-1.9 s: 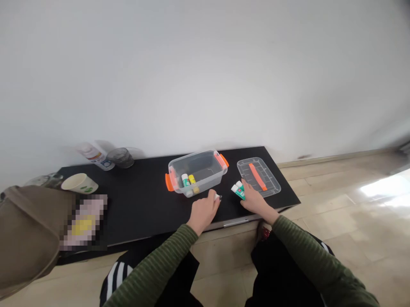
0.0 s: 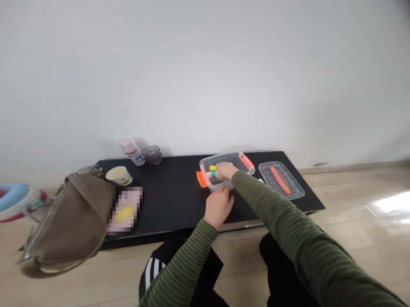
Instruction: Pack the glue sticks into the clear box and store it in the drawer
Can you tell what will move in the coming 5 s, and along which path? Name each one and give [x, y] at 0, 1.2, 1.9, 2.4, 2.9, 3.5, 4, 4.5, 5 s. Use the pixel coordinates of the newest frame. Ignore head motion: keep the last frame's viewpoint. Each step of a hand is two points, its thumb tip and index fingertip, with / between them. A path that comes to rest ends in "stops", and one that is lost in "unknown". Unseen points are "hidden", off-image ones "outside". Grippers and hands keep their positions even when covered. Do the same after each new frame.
yellow glue stick: hidden [269, 181] [268, 182] [266, 182] [270, 184] [270, 184] [264, 185] [261, 182] [259, 183]
green and white glue stick: hidden [271, 182] [273, 184] [275, 184] [295, 180] stops
small yellow cap: hidden [245, 194] hidden hidden [241, 185] [241, 185] [238, 186] [235, 186] [243, 184]
left hand: [231, 196]/[232, 192] [244, 195]/[239, 194] [249, 205]/[242, 185] [243, 199]/[243, 184] [251, 209]/[251, 201] [236, 179]/[239, 205] [239, 192]/[241, 185] [233, 190]/[232, 186] [239, 182]/[237, 185]

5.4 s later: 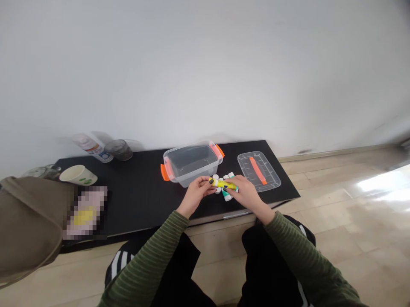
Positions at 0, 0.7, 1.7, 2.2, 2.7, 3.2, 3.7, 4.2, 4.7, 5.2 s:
yellow glue stick: [224, 184] [228, 179] [241, 173] [230, 179] stops
green and white glue stick: [237, 185] [237, 185] [237, 185] [237, 185] [237, 185] [237, 185] [237, 185] [237, 185] [229, 183] [227, 180]
green and white glue stick: [232, 177] [232, 177] [232, 177] [238, 175] [230, 184] [230, 185] [236, 174] [243, 177] stops
small yellow cap: [212, 182] [223, 175] [240, 170] [228, 176] stops
small white cap: [218, 190] [218, 190] [218, 188] [215, 183] [214, 177] [217, 183] [230, 170] [240, 171] stops
left hand: [214, 181]/[212, 180] [218, 183]/[219, 178] [217, 193]/[219, 188] [217, 186]/[214, 184] [213, 178]/[212, 177] [217, 185]/[218, 178] [217, 184]/[218, 176] [214, 187]/[217, 183] stops
right hand: [228, 189]/[224, 182] [232, 188]/[230, 183] [235, 183]/[237, 181] [237, 179]/[240, 179] [228, 189]/[226, 183] [228, 193]/[224, 185] [238, 182]/[238, 179] [243, 177]/[246, 175] [230, 186]/[231, 183] [229, 185]/[232, 183]

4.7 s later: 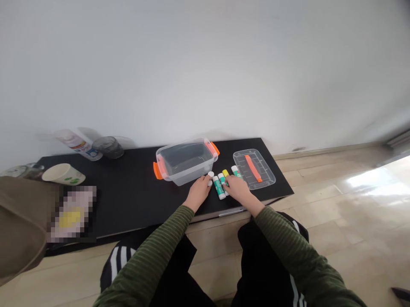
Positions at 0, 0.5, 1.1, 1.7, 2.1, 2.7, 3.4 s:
green and white glue stick: [224, 182] [222, 178] [217, 182] [218, 186] [229, 175] [232, 176] [232, 176]
small white cap: [210, 182] [208, 180] [206, 175] [211, 179] [225, 171] [229, 171] [229, 171]
left hand: [209, 185]/[211, 181] [208, 184]/[210, 179] [206, 174]/[208, 174] [213, 179]/[215, 176] [209, 183]/[216, 174] [208, 183]/[210, 179] [205, 176]/[204, 176]
right hand: [225, 184]/[226, 181] [224, 183]/[228, 180] [221, 189]/[222, 183] [222, 193]/[222, 191] [231, 180]/[235, 178] [220, 185]/[223, 183] [217, 186]/[221, 183]

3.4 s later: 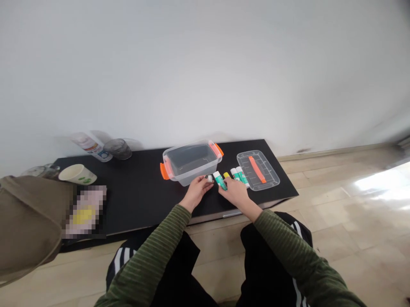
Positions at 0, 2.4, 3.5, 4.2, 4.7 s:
clear plastic box with orange latches: [192, 162] [190, 192] stops
yellow glue stick: [227, 177] [227, 177] hidden [186, 206] [187, 208]
green and white glue stick: [220, 181] [171, 212] [181, 212] stops
small yellow cap: [225, 175] hidden hidden [182, 201] [182, 201]
small white cap: [210, 178] [172, 203] [177, 203] stops
left hand: [210, 177]/[209, 177] [168, 208]/[161, 197] [170, 205]/[164, 197] stops
right hand: [221, 187]/[225, 184] [173, 205]/[177, 195] unknown

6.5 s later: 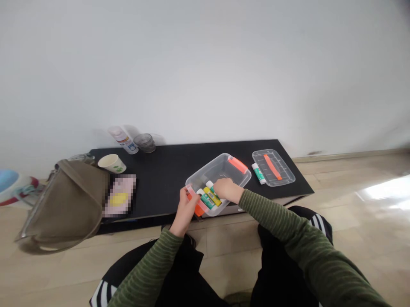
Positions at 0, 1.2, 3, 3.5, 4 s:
clear plastic box with orange latches: [218, 183] [220, 182] hidden [228, 175] hidden
clear lid with orange handle: [273, 167] [273, 167] [272, 164] [285, 146] [230, 168]
green and white glue stick: [213, 188] [226, 183] stops
green and white glue stick: [259, 173] [257, 161] [244, 176] stops
small white cap: [255, 166] [255, 155] [237, 171] [237, 171] hidden
small white cap: [209, 184] [218, 179] [218, 179] [218, 179] hidden
right hand: [211, 193]/[212, 186] [255, 164]/[258, 164] [280, 180]/[277, 180] [310, 155]/[315, 152] [255, 156]/[254, 153]

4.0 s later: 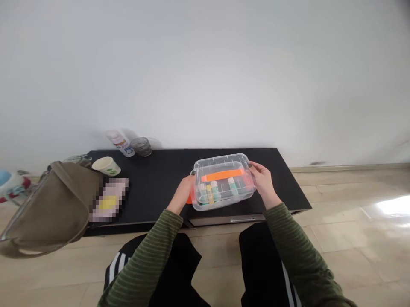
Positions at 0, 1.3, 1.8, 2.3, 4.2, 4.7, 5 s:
clear plastic box with orange latches: hidden [221, 189] [220, 188] [219, 188] [245, 259] [227, 235] [224, 235]
clear lid with orange handle: [223, 177] [220, 183] [220, 182] [219, 182] [245, 252] [226, 230] [222, 232]
pale drawer with handle: [240, 220] [240, 220] [240, 220] [240, 220] hidden [249, 254] [249, 250]
right hand: [249, 166]/[249, 163] [242, 177]/[240, 174] [242, 180]/[241, 168] [241, 179]/[244, 167] unknown

